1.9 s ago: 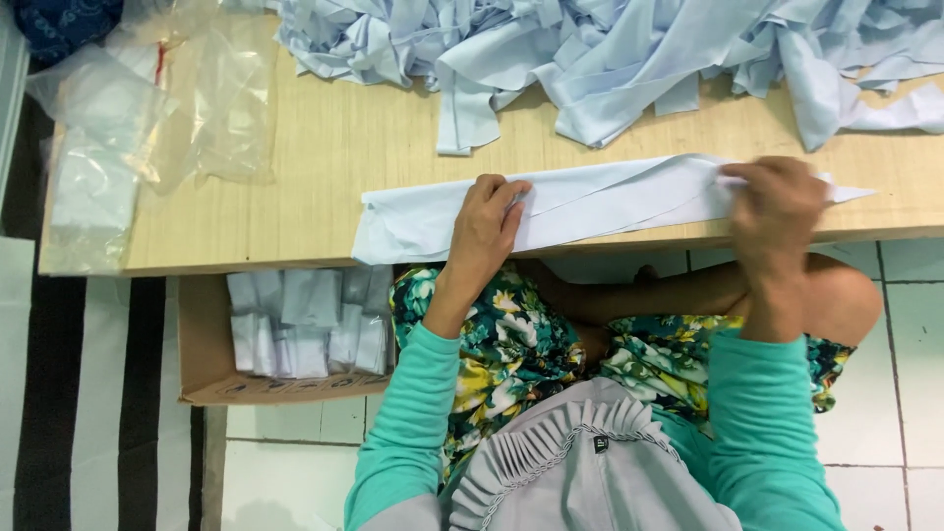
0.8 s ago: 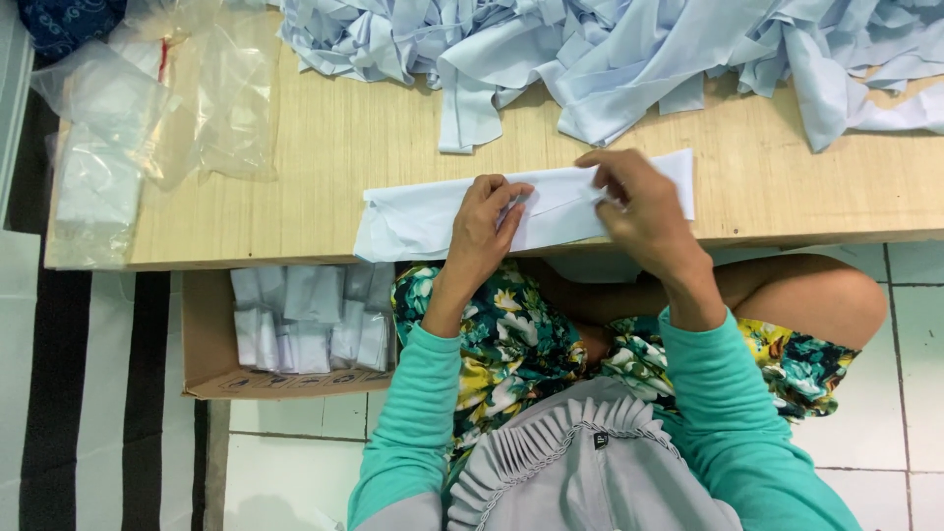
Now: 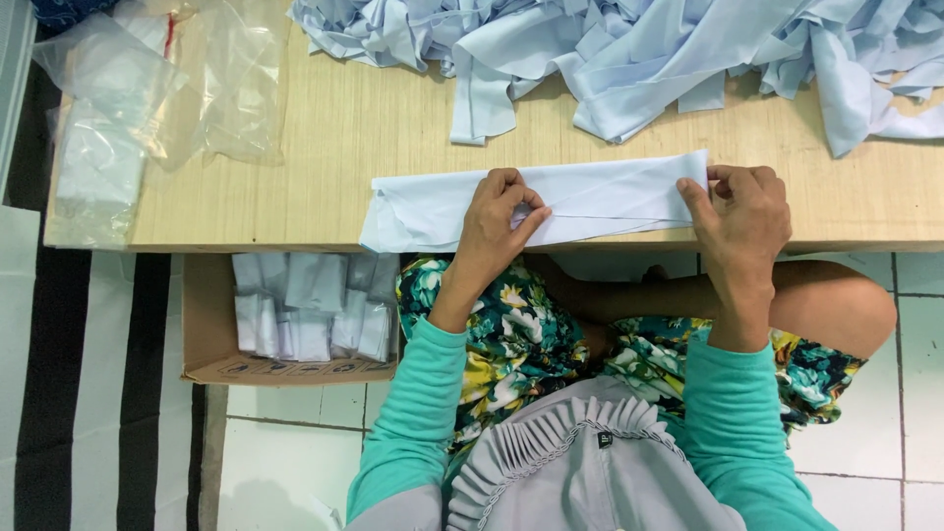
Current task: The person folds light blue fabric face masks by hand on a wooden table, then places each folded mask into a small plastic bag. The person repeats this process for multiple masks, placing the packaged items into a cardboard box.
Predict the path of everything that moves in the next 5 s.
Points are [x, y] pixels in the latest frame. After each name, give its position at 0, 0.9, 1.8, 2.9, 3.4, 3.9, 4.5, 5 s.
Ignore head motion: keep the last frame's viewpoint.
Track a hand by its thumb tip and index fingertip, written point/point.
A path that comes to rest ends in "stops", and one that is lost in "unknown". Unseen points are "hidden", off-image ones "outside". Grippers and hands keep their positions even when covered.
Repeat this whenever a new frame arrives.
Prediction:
light blue fabric face mask: [553, 202] [548, 201] [496, 173] [565, 132] [567, 125] [567, 167] [564, 212] [554, 225]
left hand: [546, 210]/[537, 202] [541, 210]/[537, 200] [555, 174]/[553, 168] [592, 112]/[585, 116] [578, 112]/[580, 76] [573, 164]/[575, 132] [564, 209]/[563, 181] [563, 215]/[573, 205]
right hand: [685, 181]/[711, 177] [680, 170]/[693, 139] [582, 156]/[565, 128] [699, 95]/[680, 56] [652, 88]/[669, 52] [639, 131]/[659, 93] [638, 168]/[647, 136] [632, 185]/[638, 156]

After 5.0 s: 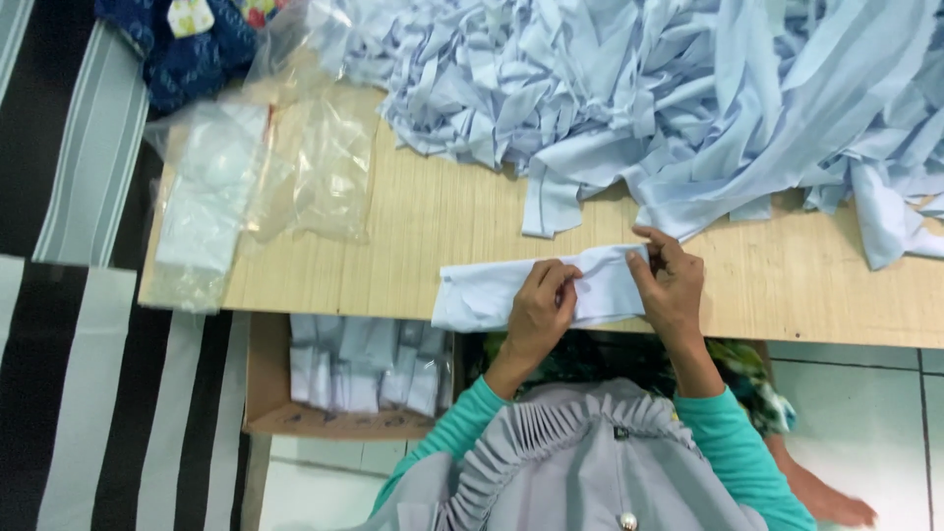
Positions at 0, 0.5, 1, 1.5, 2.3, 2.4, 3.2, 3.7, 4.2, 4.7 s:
light blue fabric face mask: [561, 289] [566, 285] [568, 281] [581, 278] [562, 287] [562, 287] [599, 266] stops
left hand: [569, 281]/[578, 274] [571, 276]/[572, 256] [591, 275]/[597, 262] [596, 270]/[603, 245] [495, 291]/[489, 264] [495, 293]/[487, 263] [540, 292]/[548, 258] [544, 294]/[542, 264] [530, 282]/[535, 264] [518, 273]/[522, 260]
right hand: [632, 256]/[638, 231] [634, 253]/[640, 222] [652, 253]/[660, 228] [644, 262]/[645, 242] [625, 265]/[632, 247] [626, 264]/[636, 253] [662, 229]/[671, 220] [642, 253]/[642, 233] [548, 319]/[549, 299] [554, 317]/[551, 303]

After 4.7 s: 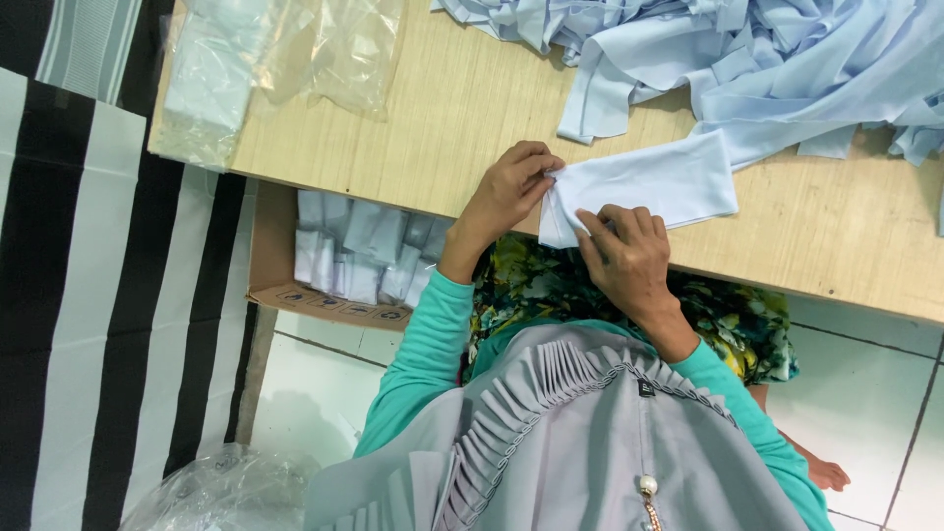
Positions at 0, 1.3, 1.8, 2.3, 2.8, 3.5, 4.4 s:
light blue fabric face mask: [642, 184] [642, 178] [647, 175] [658, 177] [680, 196] [713, 225] [710, 225]
left hand: [552, 177]/[559, 163] [561, 178]/[557, 165] [559, 183]/[571, 190] [548, 189]/[571, 191] [584, 233]/[589, 229] [658, 256]/[666, 245] [662, 231]/[657, 226]
right hand: [581, 230]/[581, 214] [566, 229]/[569, 215] [572, 229]/[569, 210] [583, 219]/[587, 219] [640, 256]/[637, 243] [723, 292]/[742, 271] [672, 283]/[684, 261]

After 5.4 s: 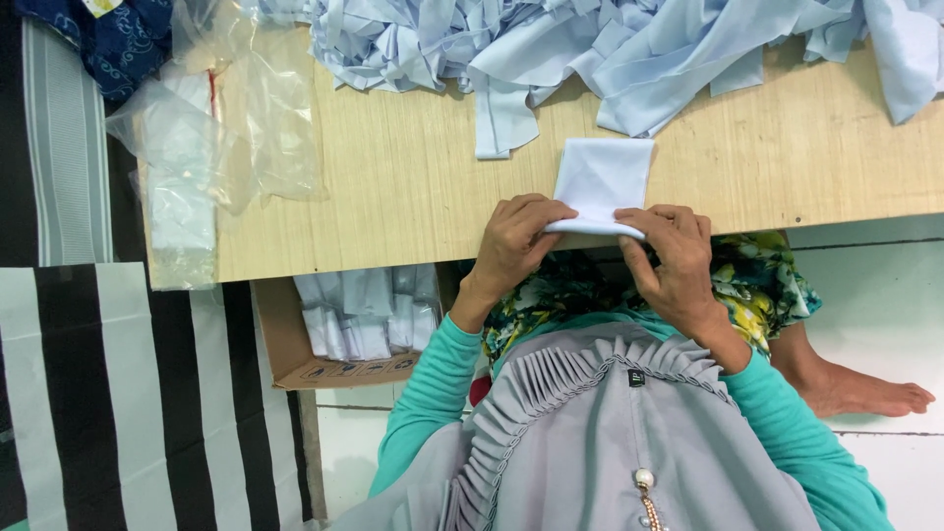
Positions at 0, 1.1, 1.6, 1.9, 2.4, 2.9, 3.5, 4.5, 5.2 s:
light blue fabric face mask: [603, 187] [602, 183] [603, 183] [601, 183] [599, 182] [598, 180] [598, 169] [604, 148] [564, 161]
left hand: [566, 227]/[572, 213] [569, 188]/[562, 180] [573, 181]/[567, 174] [575, 180]/[565, 173] [571, 177]/[563, 164] [588, 218]/[580, 174] [567, 192]/[571, 170] [592, 156]/[558, 140] [558, 168]/[554, 138]
right hand: [623, 231]/[616, 220] [635, 188]/[639, 180] [634, 186]/[637, 176] [636, 183]/[636, 174] [637, 182]/[625, 176] [596, 218]/[620, 172] [623, 184]/[642, 190] [632, 143]/[656, 160] [561, 169]/[562, 122]

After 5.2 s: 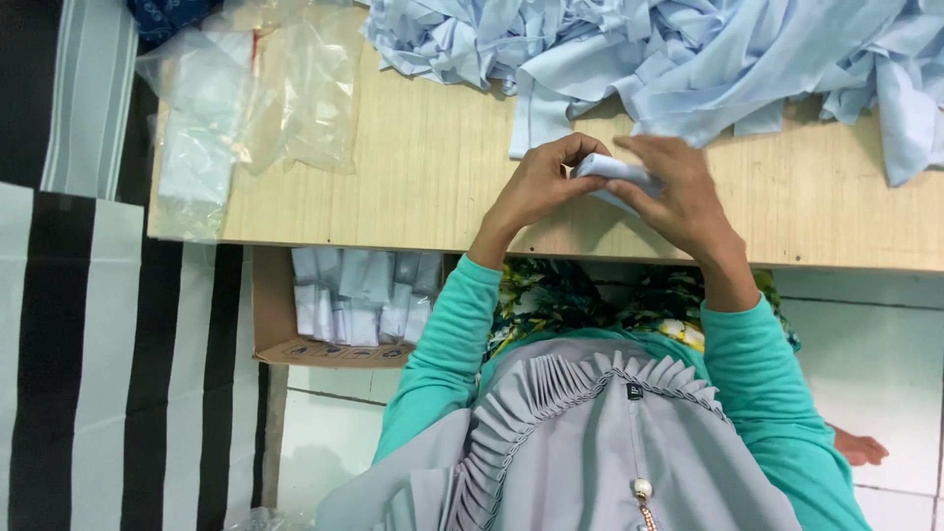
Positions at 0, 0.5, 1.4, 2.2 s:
light blue fabric face mask: [614, 178] [523, 171] [467, 189] [455, 153]
left hand: [605, 184]/[606, 156] [526, 153]/[513, 117] [470, 201]/[458, 160] [366, 106]/[350, 92]
right hand: [610, 185]/[618, 143] [536, 157]/[528, 179] [453, 181]/[453, 169] [465, 139]/[464, 127]

